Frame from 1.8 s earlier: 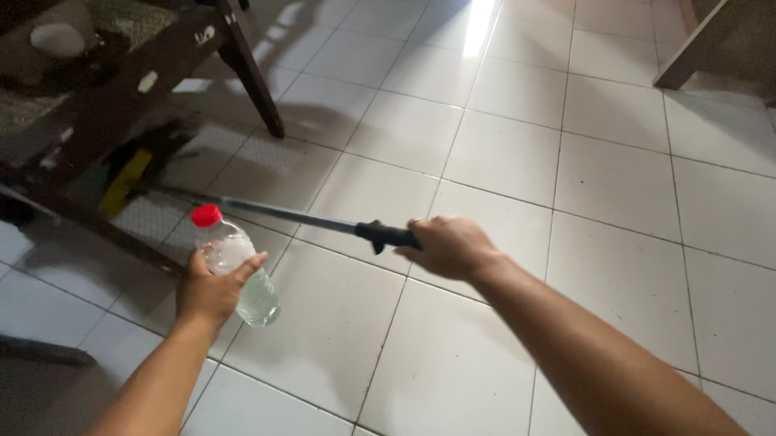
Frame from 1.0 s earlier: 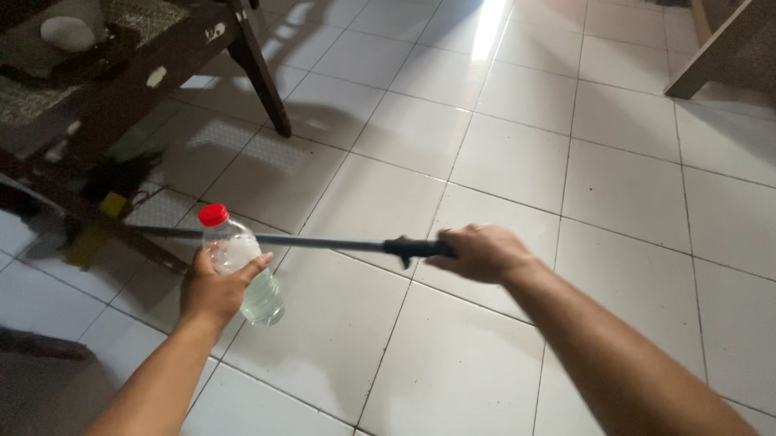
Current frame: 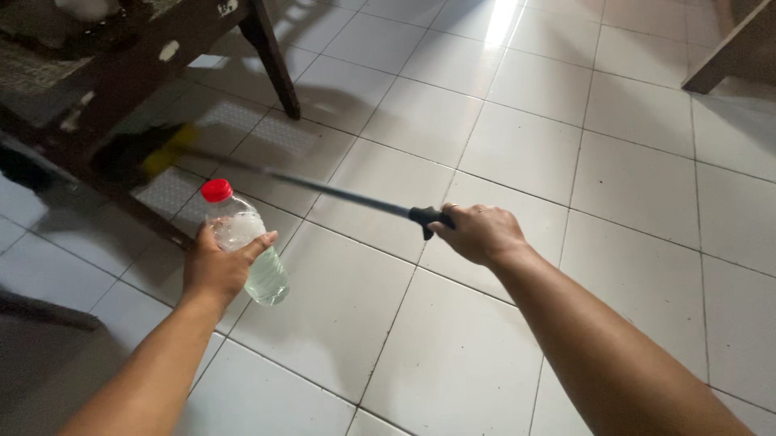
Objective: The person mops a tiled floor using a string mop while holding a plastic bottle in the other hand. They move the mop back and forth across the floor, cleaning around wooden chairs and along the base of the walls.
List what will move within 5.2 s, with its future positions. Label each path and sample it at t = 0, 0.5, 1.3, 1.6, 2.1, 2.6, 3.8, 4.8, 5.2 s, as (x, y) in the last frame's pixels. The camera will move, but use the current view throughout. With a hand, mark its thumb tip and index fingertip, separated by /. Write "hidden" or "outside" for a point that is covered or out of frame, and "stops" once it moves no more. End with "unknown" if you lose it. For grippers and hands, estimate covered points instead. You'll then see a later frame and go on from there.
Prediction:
string mop with yellow head and metal handle: (297, 180) (344, 153) (276, 216) (318, 178) (283, 228) (366, 168) (255, 205) (377, 223) (383, 192)
clear plastic bottle with red cap: (245, 242) (250, 243) (243, 244) (239, 243) (240, 246) (253, 239) (232, 247) (280, 246) (293, 244)
left hand: (274, 239)/(228, 222) (280, 240)/(235, 221) (273, 240)/(227, 224) (270, 239)/(222, 224) (272, 242)/(222, 224) (281, 236)/(237, 217) (262, 244)/(216, 226) (309, 245)/(265, 224) (320, 244)/(276, 219)
right hand: (431, 226)/(445, 221) (497, 205)/(506, 194) (418, 261)/(429, 250) (431, 249)/(446, 242) (446, 261)/(456, 249) (485, 256)/(499, 250) (384, 227)/(397, 215) (559, 273)/(573, 273) (530, 277)/(549, 276)

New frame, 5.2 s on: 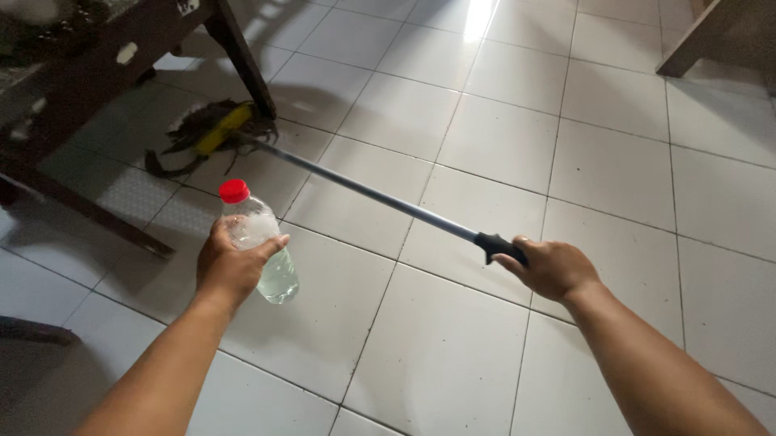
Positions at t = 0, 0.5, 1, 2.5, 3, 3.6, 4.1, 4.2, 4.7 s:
string mop with yellow head and metal handle: (352, 185) (265, 221) (257, 146) (313, 213) (208, 212) (354, 242) (290, 222) (309, 237) (422, 288)
clear plastic bottle with red cap: (258, 242) (229, 245) (200, 245) (236, 224) (258, 224) (226, 251) (247, 321) (239, 361) outside
left hand: (285, 241)/(241, 219) (258, 242)/(214, 223) (229, 240)/(184, 226) (263, 220)/(221, 203) (283, 223)/(242, 204) (252, 250)/(213, 231) (279, 324)/(240, 297) (279, 354)/(237, 329) outside
right hand: (500, 260)/(520, 257) (405, 234)/(427, 226) (333, 208)/(365, 212) (475, 238)/(490, 237) (377, 261)/(396, 253) (526, 300)/(534, 293) (458, 301)/(482, 306) (503, 322)/(529, 330) outside

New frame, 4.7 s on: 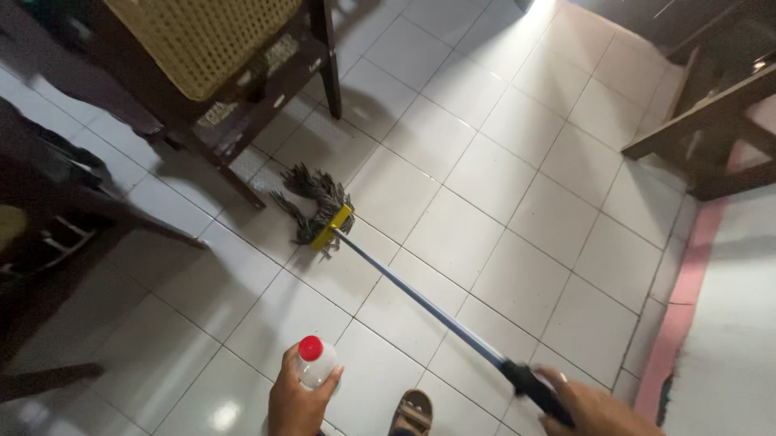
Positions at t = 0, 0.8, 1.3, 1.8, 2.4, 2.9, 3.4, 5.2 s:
string mop with yellow head and metal handle: (412, 294) (384, 343) outside (256, 380) (209, 397) (201, 288) (268, 311) (301, 281)
clear plastic bottle with red cap: (316, 363) outside outside outside outside outside outside (238, 389)
left hand: (339, 368)/(307, 342) outside/(282, 432) outside outside outside outside outside/(226, 420) (256, 382)/(220, 373)
right hand: (546, 412)/(542, 373) outside/(464, 419) outside outside outside (300, 349)/(303, 360) (371, 400)/(372, 411) (395, 391)/(406, 362)

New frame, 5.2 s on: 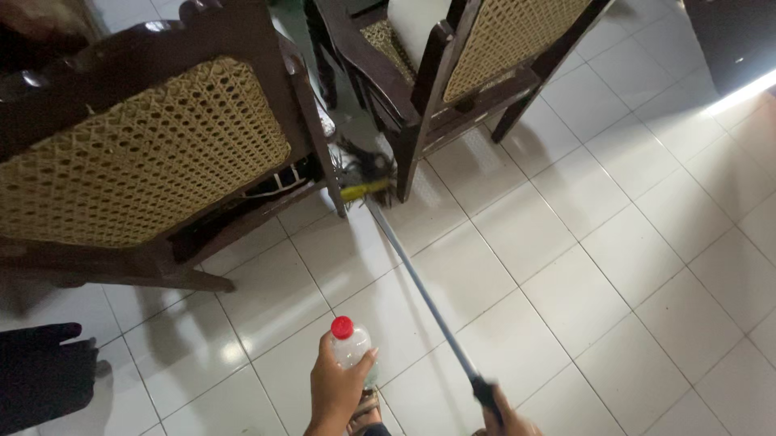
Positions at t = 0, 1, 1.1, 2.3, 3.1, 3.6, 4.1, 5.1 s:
string mop with yellow head and metal handle: (415, 279) (387, 243) (377, 215) (367, 200) (466, 426) outside outside (389, 396)
clear plastic bottle with red cap: (353, 351) (348, 328) (345, 322) (331, 327) (379, 424) outside outside (318, 428)
left hand: (373, 351)/(338, 331) (368, 327)/(334, 308) (366, 323)/(337, 303) (352, 332)/(323, 310) (402, 435)/(367, 395) outside outside outside/(350, 374)
right hand: (481, 412)/(492, 389) (428, 340)/(442, 316) (409, 291)/(419, 278) (396, 272)/(403, 266) outside outside outside outside

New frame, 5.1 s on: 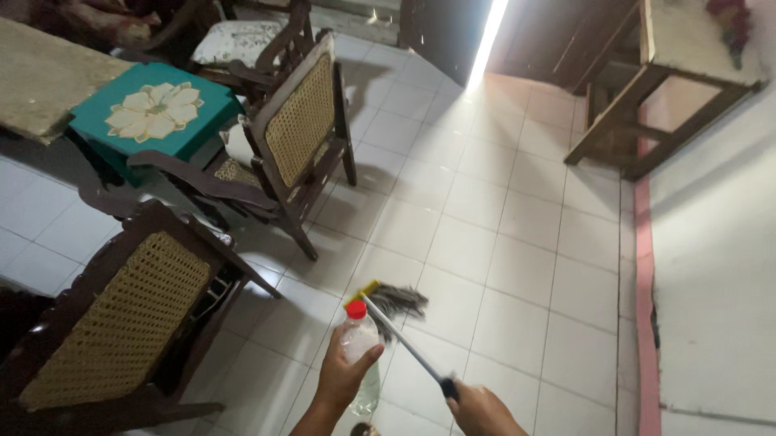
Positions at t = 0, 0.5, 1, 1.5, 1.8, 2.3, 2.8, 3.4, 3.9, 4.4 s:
string mop with yellow head and metal handle: (400, 337) (409, 346) (502, 365) (397, 375) (447, 381) (451, 377) (342, 372) (494, 420) (419, 368) (377, 371)
clear plastic bottle with red cap: (360, 355) (366, 359) (360, 388) (361, 412) (353, 413) (312, 393) (291, 387) (333, 408) (317, 400) (302, 421)
left hand: (381, 347)/(362, 322) (388, 356)/(369, 337) (384, 384)/(361, 361) (387, 407)/(360, 386) (376, 406)/(348, 386) (334, 395)/(313, 371) (314, 387)/(296, 361) (353, 414)/(341, 382) (338, 409)/(325, 377) (323, 429)/(311, 392)
right hand: (449, 399)/(453, 391) (471, 394)/(478, 382) outside outside outside outside outside outside outside outside

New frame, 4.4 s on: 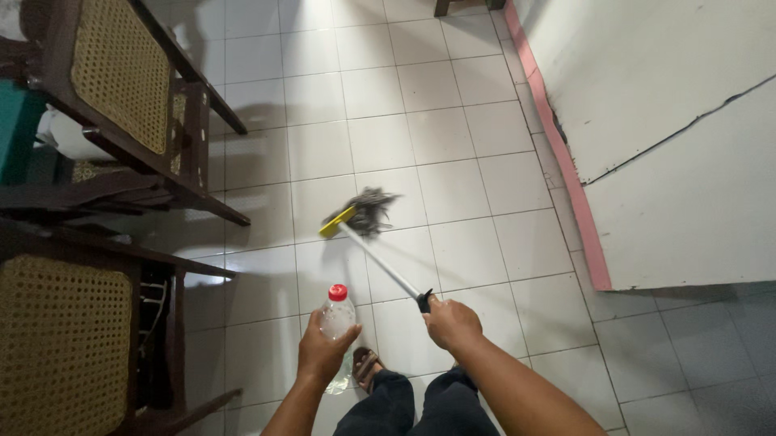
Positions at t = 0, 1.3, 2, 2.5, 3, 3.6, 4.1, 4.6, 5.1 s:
string mop with yellow head and metal handle: (378, 260) (384, 238) (459, 260) (363, 265) (456, 267) (425, 281) (514, 277) (545, 281) (519, 288)
clear plastic bottle with red cap: (338, 334) (327, 346) (317, 339) (321, 330) (334, 338) (399, 331) (433, 330) (456, 317) (450, 322)
left hand: (360, 327)/(331, 310) (348, 337)/(320, 324) (337, 334)/(313, 316) (341, 325)/(319, 307) (354, 331)/(330, 312) (420, 324)/(391, 309) (455, 324)/(423, 306) (480, 314)/(447, 297) (473, 315)/(444, 302)
right hand: (425, 314)/(435, 304) (436, 273)/(433, 274) (517, 326)/(528, 336) (418, 325)/(432, 324) (520, 336)/(534, 340) (493, 341)/(503, 330) (591, 342)/(602, 343) (597, 351)/(606, 360) (596, 317)/(620, 327)

